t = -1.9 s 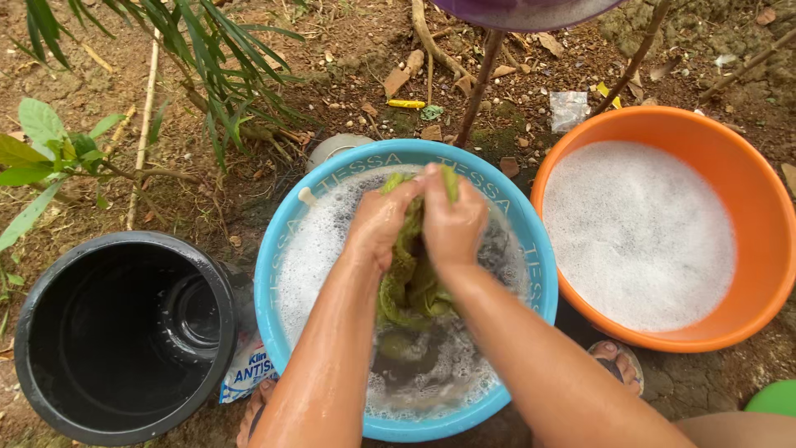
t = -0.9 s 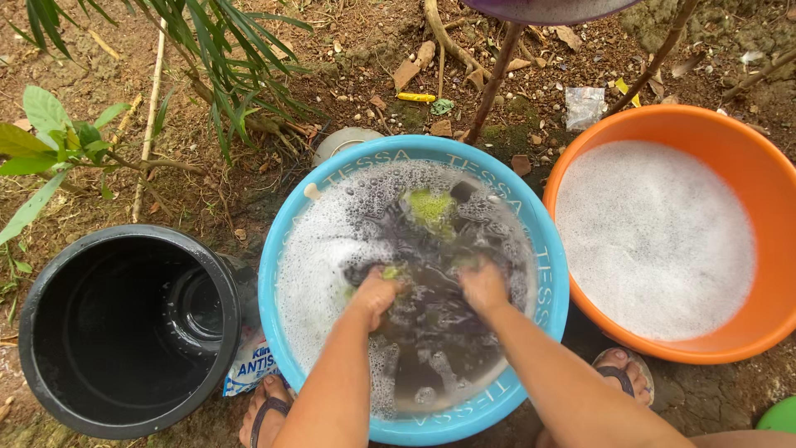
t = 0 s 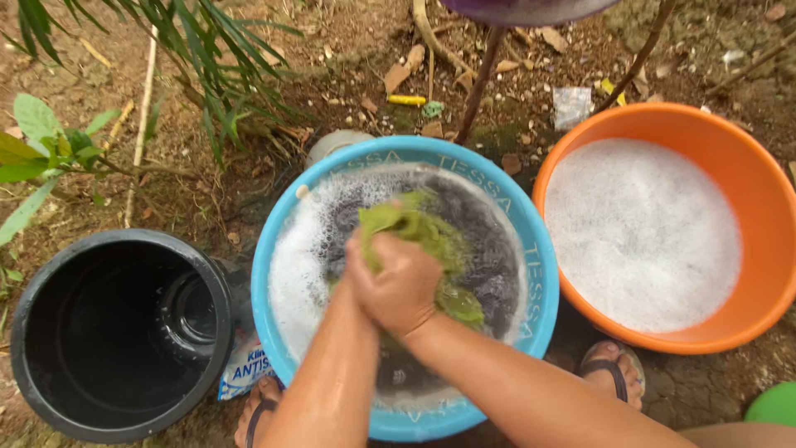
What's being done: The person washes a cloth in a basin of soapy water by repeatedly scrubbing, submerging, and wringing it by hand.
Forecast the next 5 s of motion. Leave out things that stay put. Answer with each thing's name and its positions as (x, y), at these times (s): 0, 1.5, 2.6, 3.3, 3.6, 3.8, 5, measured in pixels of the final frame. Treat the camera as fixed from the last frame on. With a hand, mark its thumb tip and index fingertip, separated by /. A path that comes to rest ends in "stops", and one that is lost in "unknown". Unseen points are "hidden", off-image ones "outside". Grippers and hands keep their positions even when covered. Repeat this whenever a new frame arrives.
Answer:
green cloth: (420, 246) (404, 245) (396, 240) (406, 248) (410, 237) (409, 236) (410, 261)
left hand: (391, 215)/(401, 219) (412, 232)/(401, 203) (383, 263)/(369, 241) (390, 208)/(395, 213) (373, 203)/(391, 215) (385, 201)/(394, 215) (391, 300)/(365, 270)
right hand: (361, 242)/(377, 258) (405, 224)/(405, 209) (411, 249)/(411, 229) (455, 206)/(453, 212) (363, 220)/(370, 236) (376, 193)/(388, 216) (433, 286)/(434, 271)

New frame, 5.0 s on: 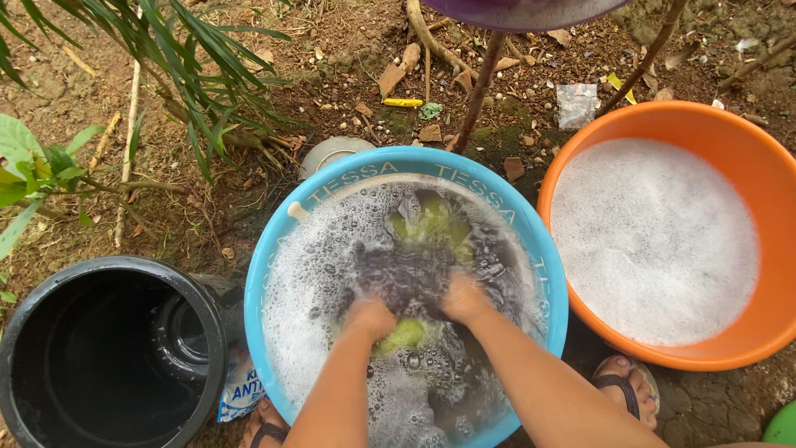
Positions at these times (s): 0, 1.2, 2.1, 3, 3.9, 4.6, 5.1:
green cloth: (419, 274) (409, 241) (394, 284) (403, 297) (410, 315) (389, 241) (421, 305)
left hand: (399, 318)/(371, 284) (391, 214)/(364, 165) (367, 241)/(391, 253) (388, 209)/(391, 214) (391, 296)/(367, 267) (376, 188)/(368, 168) (394, 267)/(368, 257)
right hand: (444, 300)/(445, 282) (425, 227)/(416, 192) (380, 251)/(377, 249) (389, 205)/(404, 229) (423, 280)/(431, 260) (433, 253)/(413, 226) (432, 263)/(427, 246)

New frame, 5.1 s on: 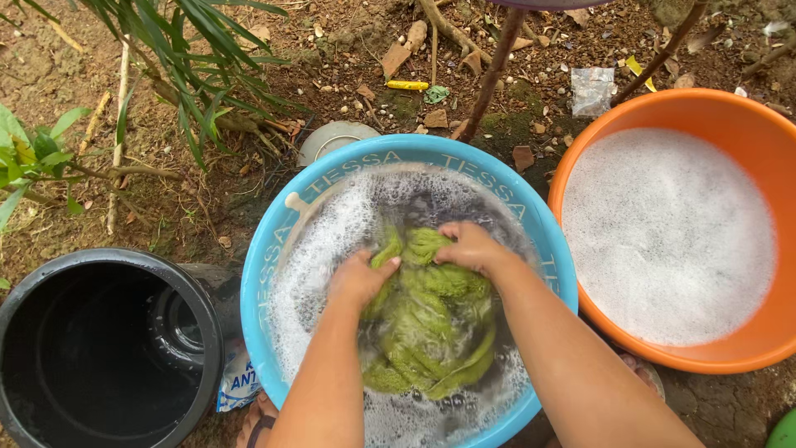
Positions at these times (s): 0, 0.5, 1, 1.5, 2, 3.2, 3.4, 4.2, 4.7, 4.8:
green cloth: (425, 305) (411, 311) (414, 297) (420, 307) (420, 292) (412, 248) (428, 263) (420, 287) (421, 281) (408, 283)
left hand: (398, 266)/(371, 253) (387, 238)/(380, 247) (371, 209)/(393, 207) (386, 209)/(397, 202) (378, 241)/(359, 241) (405, 199)/(398, 164) (419, 215)/(407, 187) (393, 279)/(391, 249) (378, 222)/(394, 218) (403, 220)/(409, 227)
right hand: (437, 262)/(433, 243) (419, 236)/(432, 224) (362, 236)/(377, 249) (389, 215)/(402, 238) (421, 247)/(440, 217) (448, 246)/(427, 205) (436, 228)/(420, 175) (461, 237)/(481, 221) (348, 271)/(378, 287) (397, 221)/(409, 243)

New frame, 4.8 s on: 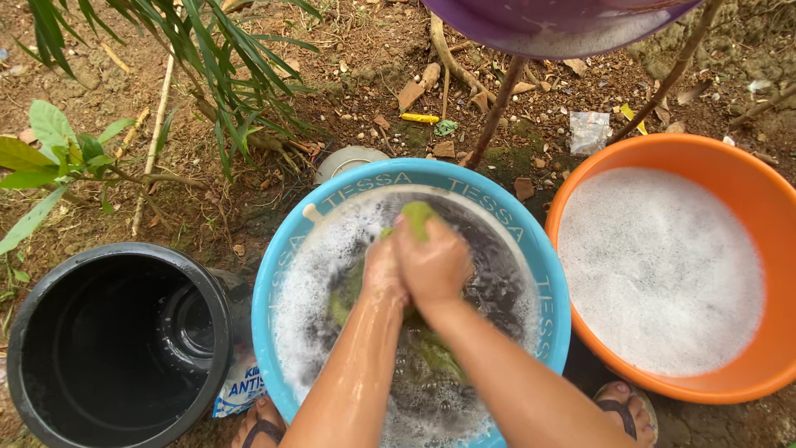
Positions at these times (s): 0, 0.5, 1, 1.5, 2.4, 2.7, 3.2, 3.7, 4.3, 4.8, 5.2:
green cloth: (410, 280) (420, 283) (420, 288) (429, 309) (414, 249) (428, 286) (422, 303) (428, 279) (413, 275) (422, 274) (417, 293)
left hand: (408, 226)/(412, 234) (391, 213)/(407, 219) (393, 243)/(379, 224) (405, 302)/(391, 280) (417, 206)/(402, 181) (416, 278)/(387, 253) (425, 271)/(415, 266) (395, 220)/(407, 240) (406, 224)/(413, 223) (401, 247)/(387, 232) (417, 308)/(396, 278)
right hand: (403, 220)/(413, 242) (386, 231)/(406, 262) (426, 251)/(443, 228) (450, 290)/(454, 276) (452, 229)/(441, 199) (438, 262)/(431, 233) (467, 242)/(469, 233) (378, 233)/(392, 247) (417, 195)/(424, 210) (423, 220)/(439, 210) (429, 301)/(439, 275)

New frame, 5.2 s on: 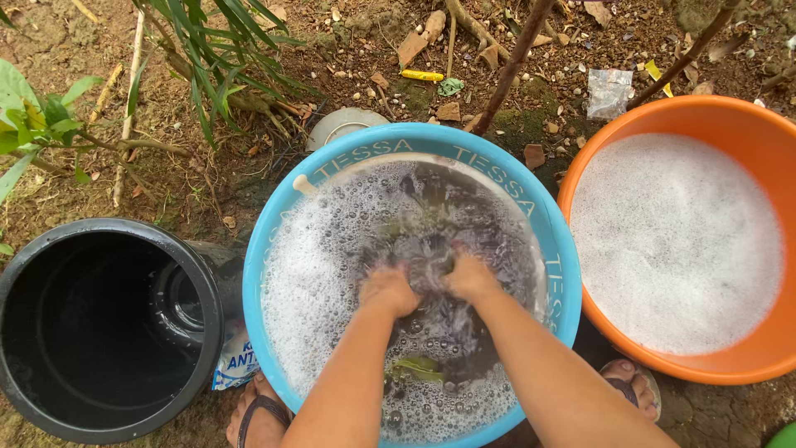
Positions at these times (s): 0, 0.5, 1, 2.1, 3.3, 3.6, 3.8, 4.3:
green cloth: (423, 280) (457, 256) (450, 255) (454, 278) (433, 269) (441, 298) (434, 288) (453, 279)
left hand: (422, 298)/(400, 264) (460, 250)/(453, 225) (438, 232)/(416, 194) (380, 187)/(405, 200) (413, 268)/(389, 238) (410, 291)/(385, 272) (430, 257)/(417, 255) (380, 197)/(396, 218)
right hand: (435, 289)/(446, 259) (445, 219)/(446, 200) (473, 240)/(463, 203) (377, 233)/(393, 241) (435, 279)/(438, 242) (451, 289)/(456, 247) (448, 271)/(473, 243) (373, 226)/(389, 237)

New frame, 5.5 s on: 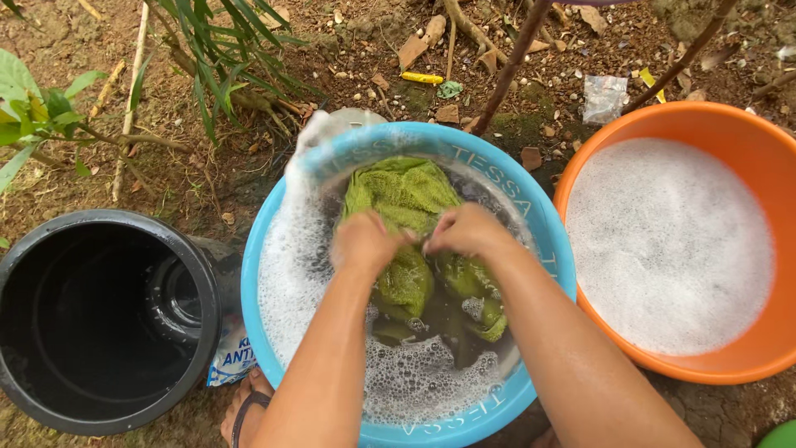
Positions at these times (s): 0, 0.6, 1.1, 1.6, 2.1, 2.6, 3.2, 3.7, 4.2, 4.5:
green cloth: (410, 224) (414, 254) (429, 248) (411, 255) (418, 232) (410, 228) (415, 236) (423, 246) (417, 240) (406, 220)
left hand: (411, 237)/(377, 241) (388, 243)/(404, 251) (395, 222)/(405, 220) (380, 187)/(398, 204) (402, 177)/(397, 174) (393, 281)/(365, 277) (401, 228)/(423, 245) (407, 214)/(422, 221) (396, 197)/(408, 202) (390, 184)/(373, 184)
right hand: (428, 241)/(441, 232) (452, 246)/(471, 235) (379, 247)/(399, 257) (409, 211)/(419, 231) (453, 192)/(466, 189) (421, 283)/(445, 253) (415, 227)/(421, 233) (433, 194)/(442, 219) (435, 192)/(454, 204) (437, 208)/(463, 183)

